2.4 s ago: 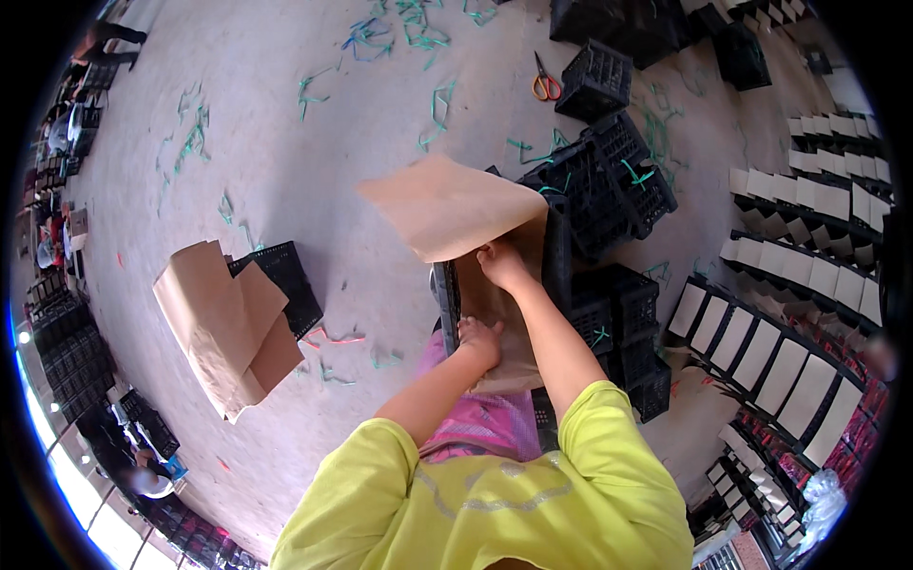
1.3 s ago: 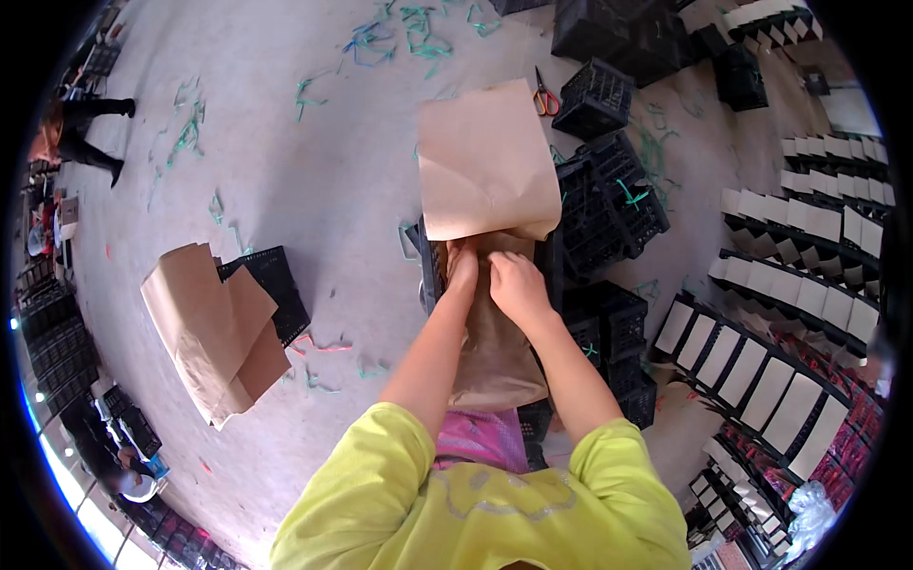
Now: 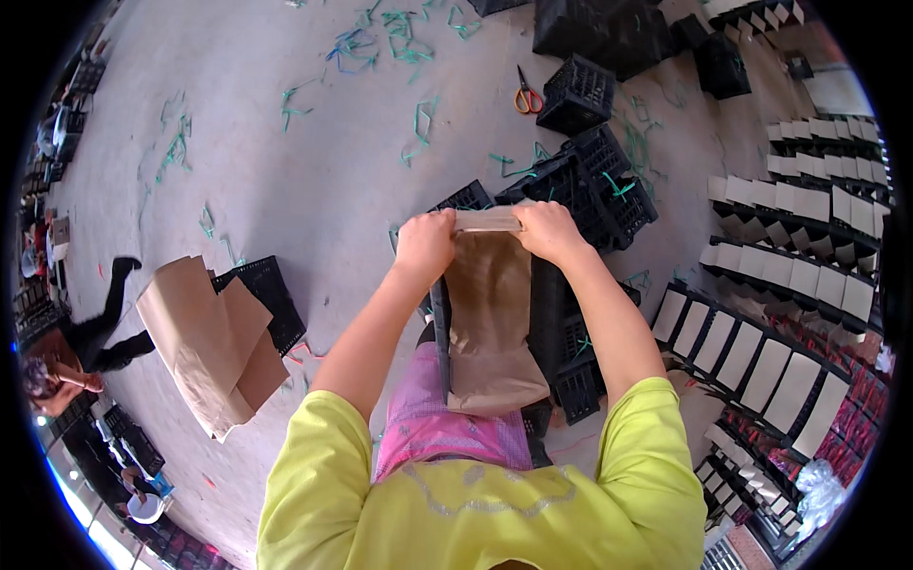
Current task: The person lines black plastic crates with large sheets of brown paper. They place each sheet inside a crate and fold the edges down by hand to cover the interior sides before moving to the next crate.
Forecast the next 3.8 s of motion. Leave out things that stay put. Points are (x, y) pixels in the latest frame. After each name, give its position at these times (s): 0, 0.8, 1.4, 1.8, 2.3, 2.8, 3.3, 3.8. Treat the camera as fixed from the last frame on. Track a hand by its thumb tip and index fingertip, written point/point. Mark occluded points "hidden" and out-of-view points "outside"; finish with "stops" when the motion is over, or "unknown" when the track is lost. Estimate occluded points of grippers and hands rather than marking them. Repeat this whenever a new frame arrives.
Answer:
black plastic crate: (496, 302) (496, 271) (511, 277) stops
crumpled brown paper sheet: (489, 296) (504, 268) (542, 220) stops
smooth brown paper sheet: (183, 304) (183, 304) (183, 304) (183, 304) (188, 320) stops
left hand: (452, 236)/(445, 228) (356, 385)/(339, 366) (258, 407)/(249, 394) (239, 402)/(227, 384) (241, 360)/(218, 336) (237, 360)/(222, 344) (237, 359)/(227, 349) (231, 345)/(228, 343)
right hand: (521, 231)/(518, 224) (489, 340)/(490, 323) (291, 363)/(286, 355) (258, 331)/(259, 318) (249, 306)/(250, 311) (239, 313)/(241, 318) (233, 317)/(237, 320) (237, 331)/(239, 327)

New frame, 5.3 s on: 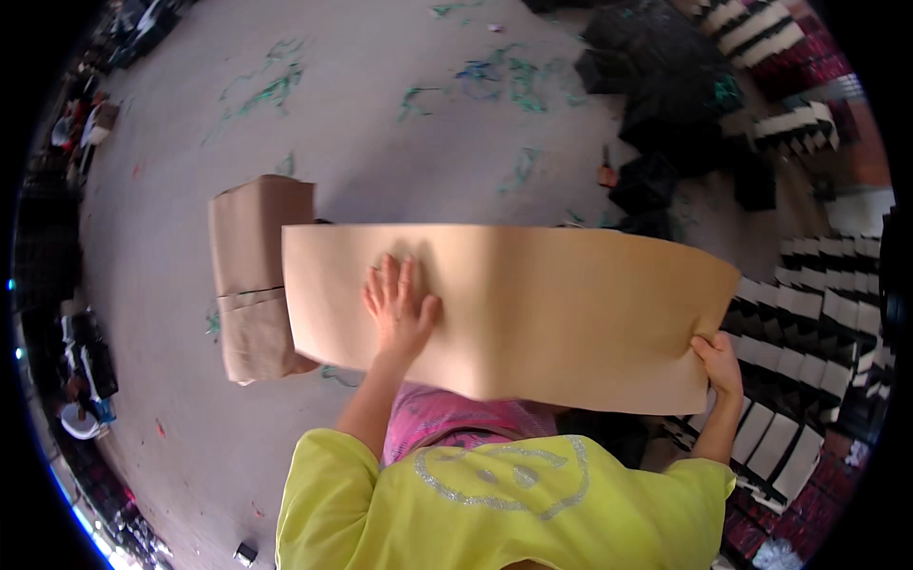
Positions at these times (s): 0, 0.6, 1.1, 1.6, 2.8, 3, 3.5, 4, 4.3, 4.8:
black plastic crate: (580, 305) (580, 305) (580, 305) (580, 305) (575, 319) (574, 318) (571, 314) (581, 316) (600, 308) (600, 308)
smooth brown paper sheet: (506, 313) (669, 341) (668, 334) (656, 318) (609, 313) (602, 312) (597, 306) (586, 312) (592, 302) (579, 298)
left hand: (434, 298)/(410, 260) (569, 319)/(552, 287) (576, 303)/(553, 277) (577, 302)/(560, 277) (556, 331)/(547, 306) (553, 333)/(544, 306) (549, 329)/(538, 308) (548, 330)/(540, 307) (564, 323)/(566, 300) (547, 331)/(553, 307)
right hand: (694, 338)/(686, 336) (758, 380)/(752, 377) (770, 368)/(767, 370) (714, 334)/(717, 324) (554, 330)/(560, 304) (546, 303)/(557, 275) (546, 280)/(545, 259) (517, 353)/(513, 347) (550, 342)/(549, 335) (565, 337)/(564, 325)

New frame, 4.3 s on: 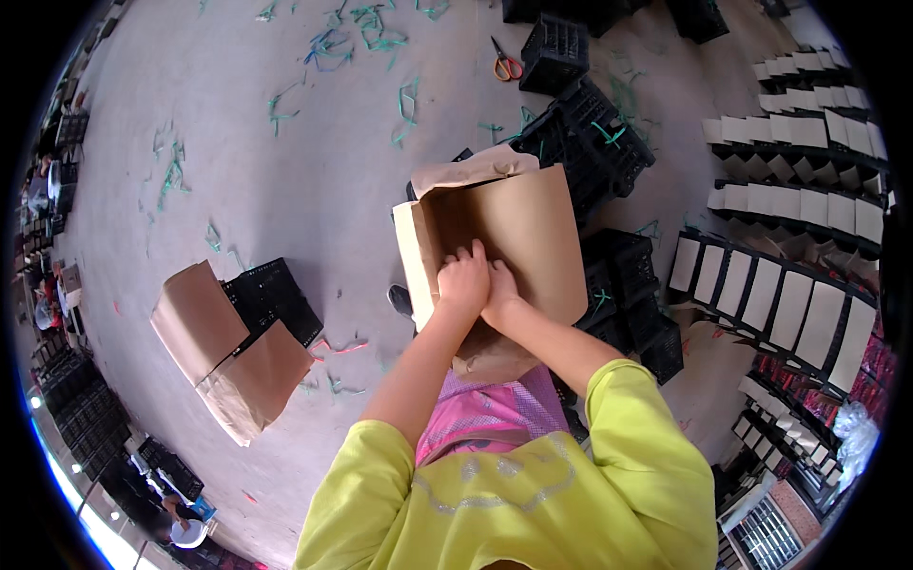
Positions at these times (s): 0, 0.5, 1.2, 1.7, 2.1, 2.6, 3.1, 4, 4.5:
crumpled brown paper sheet: (492, 356) (492, 356) (492, 356) (492, 356) (492, 356) (492, 356) (492, 356) (492, 356) (513, 348)
smooth brown paper sheet: (488, 245) (480, 247) (501, 257) (489, 253) (488, 256) (482, 256) (491, 256) (475, 249) (471, 256)
left hand: (477, 278)/(471, 248) (476, 285)/(473, 256) (488, 296)/(505, 271) (489, 293)/(498, 269) (486, 294)/(502, 269) (491, 292)/(500, 269) (490, 301)/(501, 271) (505, 284)/(509, 255) (540, 218)/(533, 232)
right hand: (478, 300)/(478, 291) (496, 286)/(493, 271) (510, 224)/(509, 213) (510, 275)/(511, 264) (506, 221)/(508, 217) (504, 245)/(503, 237) (507, 252)/(510, 244) (548, 193)/(541, 183) (547, 332)/(540, 322)

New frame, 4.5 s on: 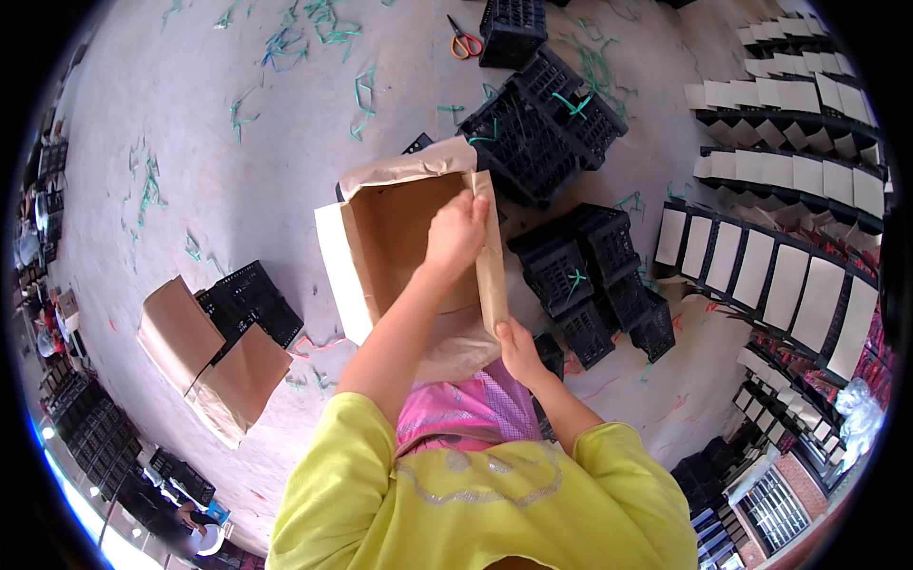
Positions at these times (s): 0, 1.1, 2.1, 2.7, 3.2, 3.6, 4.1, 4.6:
black plastic crate: (421, 259) (408, 272) (335, 269) (347, 278) (347, 278) (347, 278) (347, 278) hidden
crumpled brown paper sheet: (456, 346) (428, 357) (358, 300) (299, 234) (299, 234) (299, 234) (299, 234) hidden
smooth brown paper sheet: (417, 249) (419, 259) (343, 267) (321, 288) (321, 288) (321, 288) (321, 288) hidden
black plastic crate: (519, 145) (519, 145) (466, 234) (316, 292) (319, 285) (307, 297) (307, 324) hidden
left hand: (483, 204)/(479, 219) (392, 343)/(390, 319) (338, 303)/(334, 298) (326, 327)/(313, 316) (335, 322)/(323, 309) (338, 332)/(319, 324) (401, 446)/(416, 440) (268, 477)/(271, 469)
right hand: (503, 325)/(499, 312) (478, 358)/(477, 350) (505, 253)/(510, 243) (374, 281)/(377, 281) (382, 277)/(383, 276) (380, 281)/(385, 261) (384, 385)/(384, 375) (248, 471)/(247, 465)

